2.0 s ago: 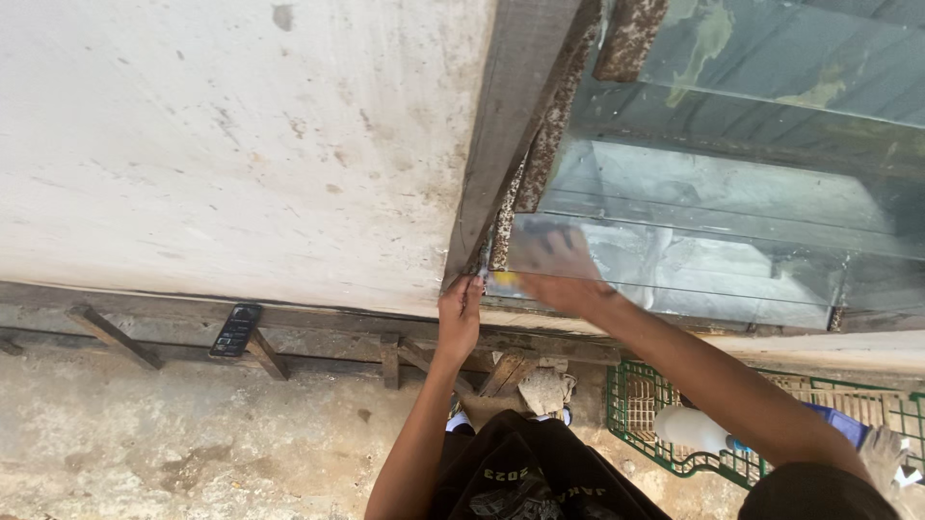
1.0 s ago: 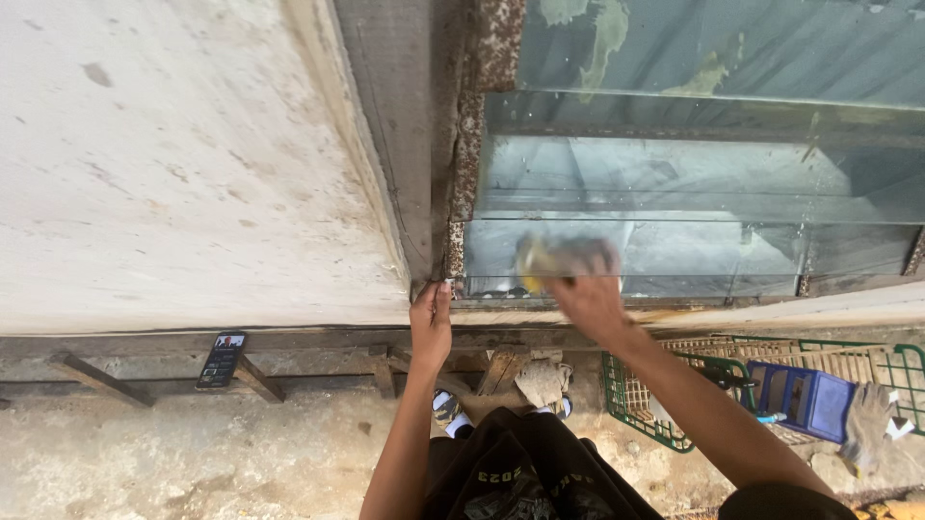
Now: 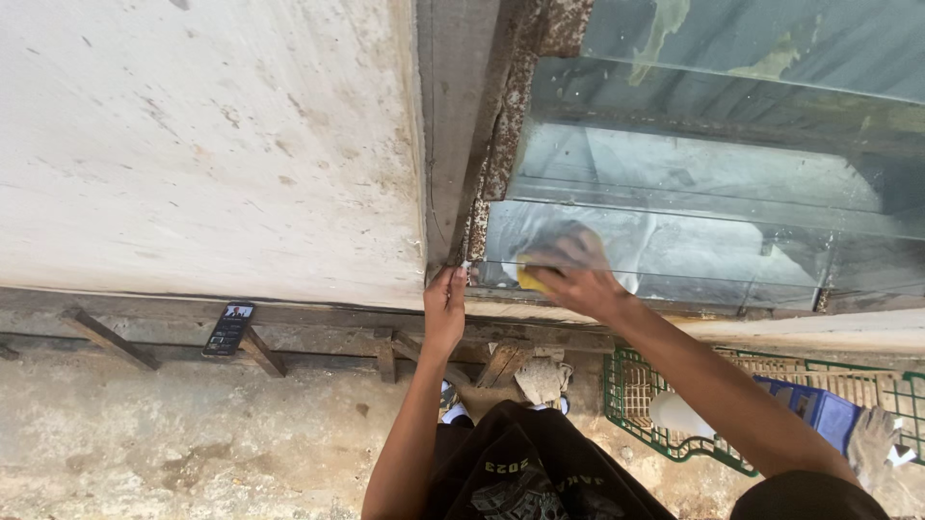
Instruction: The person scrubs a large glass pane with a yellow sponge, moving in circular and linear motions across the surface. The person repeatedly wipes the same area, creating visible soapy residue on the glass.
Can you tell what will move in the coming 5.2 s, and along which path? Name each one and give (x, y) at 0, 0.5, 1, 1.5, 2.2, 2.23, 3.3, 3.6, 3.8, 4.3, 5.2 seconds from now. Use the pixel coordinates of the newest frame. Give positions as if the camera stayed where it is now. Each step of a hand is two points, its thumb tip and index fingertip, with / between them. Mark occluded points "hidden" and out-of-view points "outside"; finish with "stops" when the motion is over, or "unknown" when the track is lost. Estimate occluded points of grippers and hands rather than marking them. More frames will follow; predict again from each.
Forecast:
yellow sponge: (549, 260) (516, 264) (531, 231) (503, 264) (533, 266) (544, 246) (578, 254) (589, 281) (583, 239) (592, 237) (580, 243)
right hand: (531, 268)/(527, 266) (520, 274)/(510, 249) (515, 247)/(534, 233) (499, 278)/(491, 245) (537, 271)/(524, 253) (547, 260)/(538, 242) (591, 270)/(564, 237) (586, 279)/(573, 251) (588, 256)/(585, 252) (591, 263)/(602, 234) (562, 238)/(557, 244)

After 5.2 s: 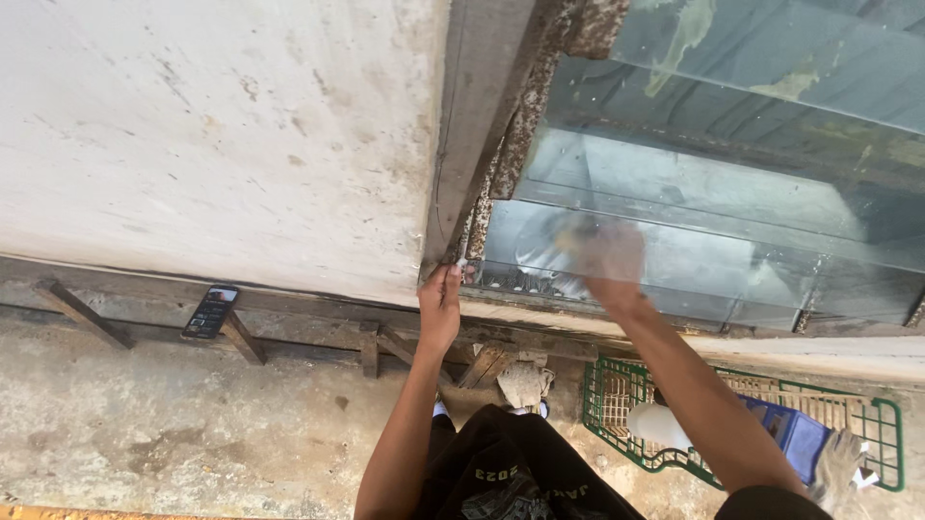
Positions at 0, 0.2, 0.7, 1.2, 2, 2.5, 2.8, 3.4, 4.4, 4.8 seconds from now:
yellow sponge: (581, 246) (584, 264) (579, 264) (646, 253) (532, 261) (551, 262) (603, 250) (540, 232) (526, 236) (515, 255)
right hand: (563, 240)/(558, 245) (578, 268)/(578, 263) (548, 311)/(593, 225) (611, 248)/(676, 224) (527, 291)/(536, 225) (542, 281)/(544, 246) (565, 288)/(598, 227) (545, 248)/(528, 221) (512, 254)/(512, 218) (511, 274)/(505, 242)

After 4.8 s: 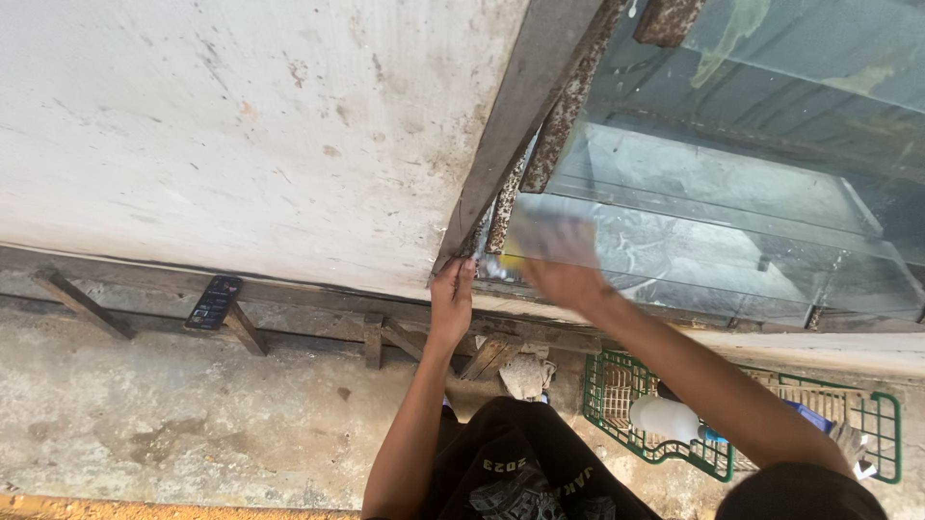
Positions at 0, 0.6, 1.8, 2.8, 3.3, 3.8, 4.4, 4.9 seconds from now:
yellow sponge: (526, 248) (566, 235) (605, 254) (528, 213) (515, 246) (523, 221) (550, 213) (586, 238)
right hand: (520, 267)/(517, 235) (550, 260)/(563, 223) (600, 278)/(599, 249) (528, 232)/(549, 216) (509, 268)/(501, 238) (531, 243)/(524, 205) (542, 230)/(553, 200) (572, 250)/(582, 225)

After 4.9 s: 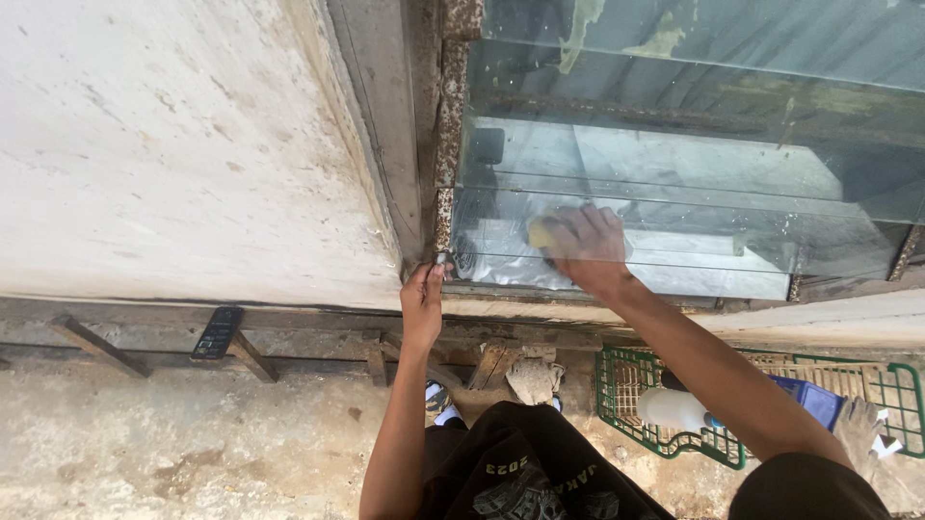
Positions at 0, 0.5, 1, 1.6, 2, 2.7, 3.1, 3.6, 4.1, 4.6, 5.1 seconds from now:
yellow sponge: (552, 234) (602, 289) (517, 239) (508, 241) (571, 264) (502, 245) (505, 226) (494, 231) (480, 273) (516, 217) (509, 286)
right hand: (540, 247)/(545, 221) (588, 296)/(616, 269) (502, 230)/(529, 197) (510, 286)/(495, 214) (574, 297)/(561, 244) (503, 292)/(482, 223) (490, 247)/(520, 193) (477, 258)/(479, 213) (486, 261)/(483, 226) (516, 249)/(513, 206) (513, 270)/(491, 253)

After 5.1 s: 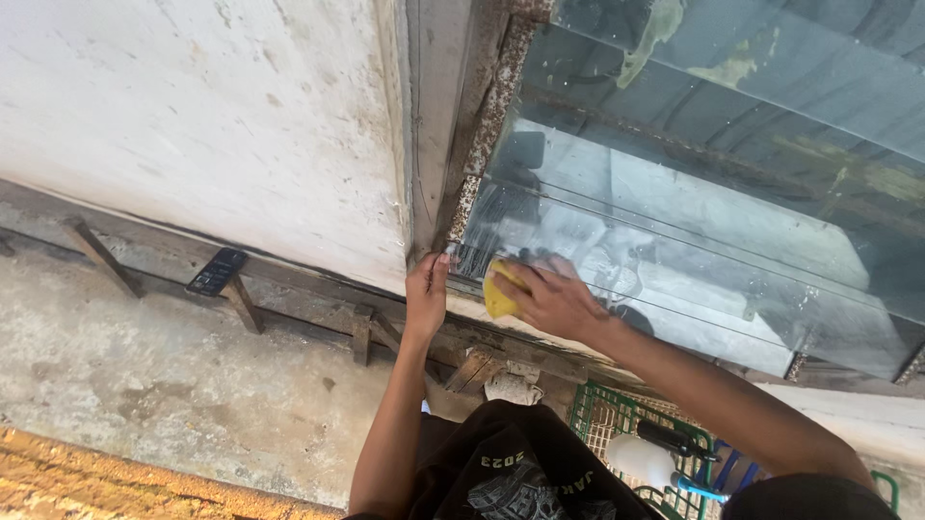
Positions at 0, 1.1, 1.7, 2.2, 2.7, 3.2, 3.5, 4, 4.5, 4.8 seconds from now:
yellow sponge: (506, 289) (557, 232) (569, 251) (588, 254) (539, 256) (505, 218) (493, 222) (490, 262) (475, 265) (468, 263)
right hand: (513, 274)/(495, 253) (549, 270)/(552, 220) (565, 277)/(565, 241) (584, 274)/(592, 235) (538, 277)/(540, 246) (489, 254)/(514, 225) (476, 249)/(483, 226) (482, 275)/(477, 246) (473, 282)/(482, 249) (470, 280)/(473, 243)

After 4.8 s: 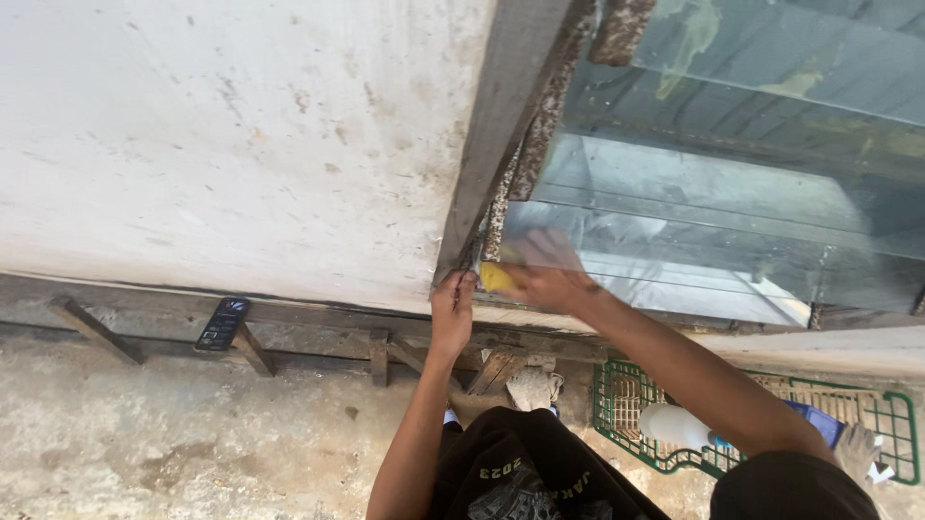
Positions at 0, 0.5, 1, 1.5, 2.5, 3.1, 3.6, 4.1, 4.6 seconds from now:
yellow sponge: (500, 272) (535, 235) (553, 251) (596, 262) (555, 232) (531, 247) (514, 255) (579, 241) (558, 284)
right hand: (504, 288)/(502, 252) (524, 263)/(520, 217) (553, 270)/(530, 239) (586, 280)/(597, 242) (533, 245)/(558, 212) (520, 272)/(515, 240) (504, 242)/(507, 238) (555, 263)/(564, 236) (549, 296)/(554, 268)

